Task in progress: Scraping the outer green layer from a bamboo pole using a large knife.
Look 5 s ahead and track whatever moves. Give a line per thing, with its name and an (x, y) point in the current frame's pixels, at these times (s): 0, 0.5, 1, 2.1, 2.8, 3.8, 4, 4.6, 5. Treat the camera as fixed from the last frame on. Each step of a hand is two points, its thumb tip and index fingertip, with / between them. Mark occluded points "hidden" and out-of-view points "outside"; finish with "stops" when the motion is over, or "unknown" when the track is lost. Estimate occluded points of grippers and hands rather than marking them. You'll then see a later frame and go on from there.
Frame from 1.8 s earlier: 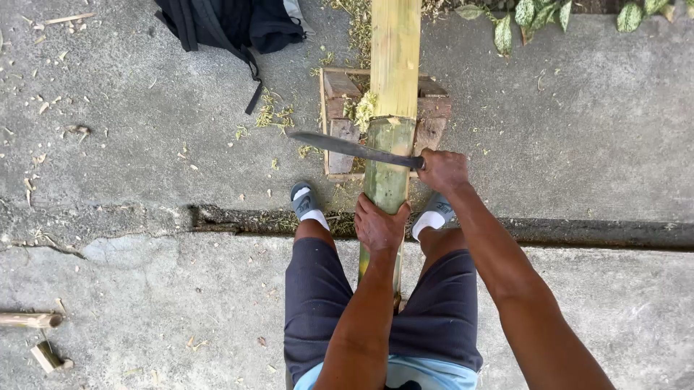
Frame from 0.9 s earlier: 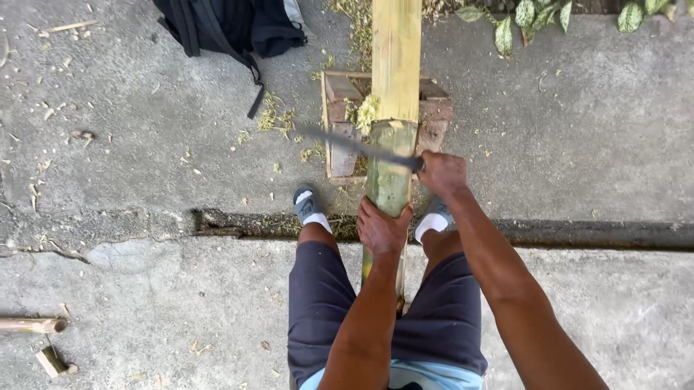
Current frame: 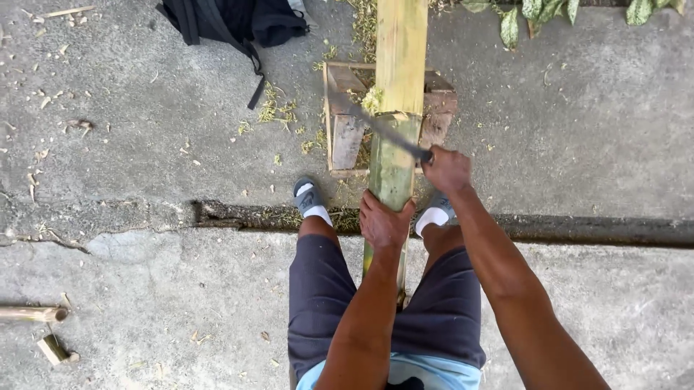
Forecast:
large knife: (384, 129) (373, 139) (387, 135) (383, 134) (391, 136) (396, 130) (409, 103) (417, 102) (382, 151)
right hand: (423, 156)/(431, 156) (418, 163)/(428, 163) (422, 164)/(430, 162) (419, 170)/(426, 165) (419, 163)/(427, 164) (420, 167)/(427, 166) (425, 161)/(427, 164) (428, 162)/(432, 168) (420, 175)/(425, 174)

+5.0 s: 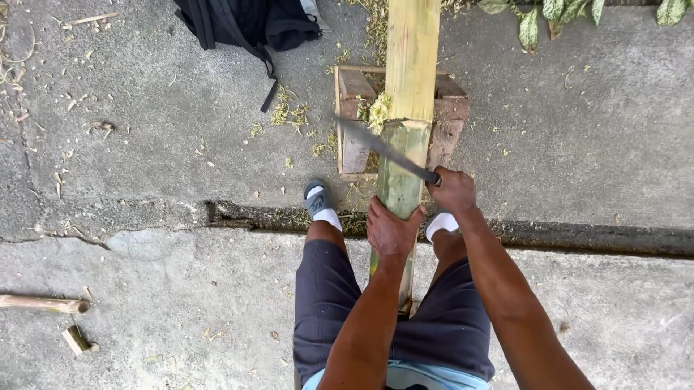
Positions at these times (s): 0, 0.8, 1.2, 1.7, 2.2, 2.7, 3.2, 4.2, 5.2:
large knife: (390, 153) (390, 138) (407, 126) (403, 118) (408, 129) (413, 130) (402, 131) (389, 152) (412, 128)
left hand: (422, 210)/(369, 197) (421, 211)/(368, 198) (406, 183)/(374, 183) (386, 161)/(370, 171) (387, 164)/(372, 176) (387, 163)/(369, 173) (389, 162)/(372, 174) (390, 161)/(370, 173) (395, 162)/(371, 173)
right hand: (428, 178)/(434, 177) (427, 173)/(434, 174) (429, 169)/(443, 174) (430, 160)/(436, 164) (428, 169)/(434, 175) (426, 171)/(432, 179) stops

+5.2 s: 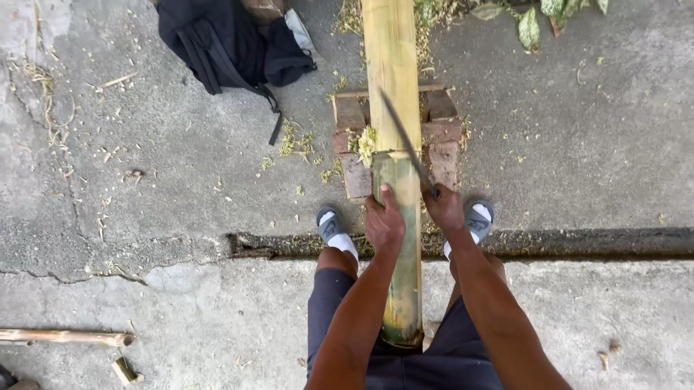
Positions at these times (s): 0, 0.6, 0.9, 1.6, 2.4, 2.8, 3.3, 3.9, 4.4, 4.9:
large knife: (408, 145) (404, 154) (402, 169) (415, 145) (421, 149) (408, 166) (409, 159) (420, 153) (409, 158) (420, 149)

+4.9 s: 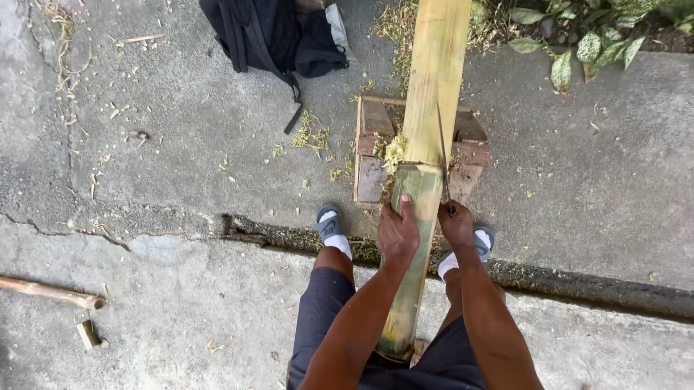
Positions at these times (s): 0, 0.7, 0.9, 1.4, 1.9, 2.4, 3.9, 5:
large knife: (445, 158) (448, 162) (452, 157) (464, 169) (480, 150) (452, 162) (422, 158) (425, 162)
left hand: (406, 195)/(392, 205) (409, 198)/(398, 207) (409, 198)/(396, 207) (412, 199)/(393, 205) (438, 230)/(391, 194) (442, 238)/(392, 205) (440, 243)/(389, 216) (443, 245)/(391, 218)
right hand: (440, 206)/(441, 211) (434, 203)/(435, 199) (439, 205)/(438, 204) (450, 213)/(453, 217) (486, 217)/(503, 209) (487, 211)/(507, 200) (480, 198)/(492, 195) (483, 195)/(494, 192)

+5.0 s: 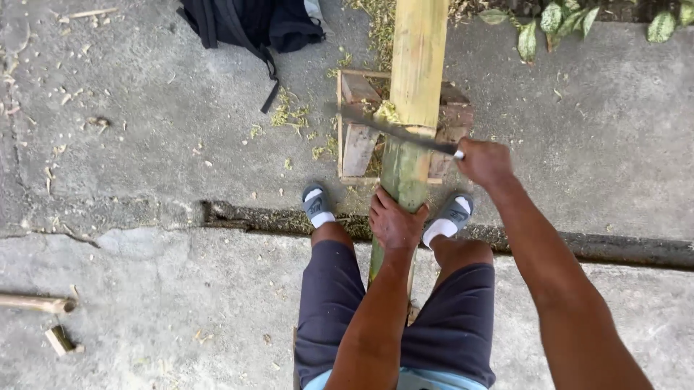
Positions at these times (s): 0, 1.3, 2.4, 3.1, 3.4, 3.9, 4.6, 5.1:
large knife: (399, 132) (397, 148) (398, 158) (438, 105) (433, 127) (385, 171) (405, 152) (422, 140)
right hand: (454, 159)/(464, 156) (458, 162)/(465, 157) (469, 163)/(468, 161) (473, 142)/(485, 139) (465, 153)/(475, 150) (445, 185)/(452, 178) (451, 172)/(456, 169) (453, 170)/(463, 165)

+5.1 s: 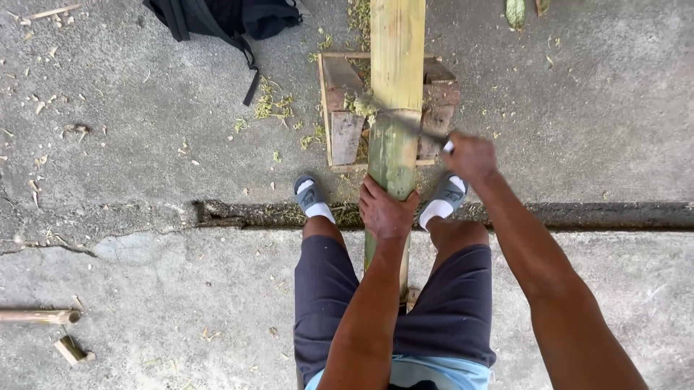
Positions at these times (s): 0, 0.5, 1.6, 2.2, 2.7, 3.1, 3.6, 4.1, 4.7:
large knife: (408, 122) (410, 121) (396, 135) (408, 75) (416, 81) (402, 117) (398, 131) (397, 96) (396, 124)
left hand: (415, 193)/(361, 176) (413, 193)/(361, 176) (415, 191)/(361, 174) (416, 192)/(362, 175) (416, 194)/(362, 177) (411, 188)/(357, 173) (375, 169)/(342, 144) (373, 94)/(342, 90) (375, 119)/(343, 119)
right hand: (442, 151)/(452, 145) (445, 145)/(451, 145) (448, 151)/(452, 148) (441, 119)/(457, 98) (440, 109)/(449, 101) (419, 130)/(433, 125) (423, 142)/(424, 133) (406, 105)/(420, 108) (406, 129)/(428, 140)

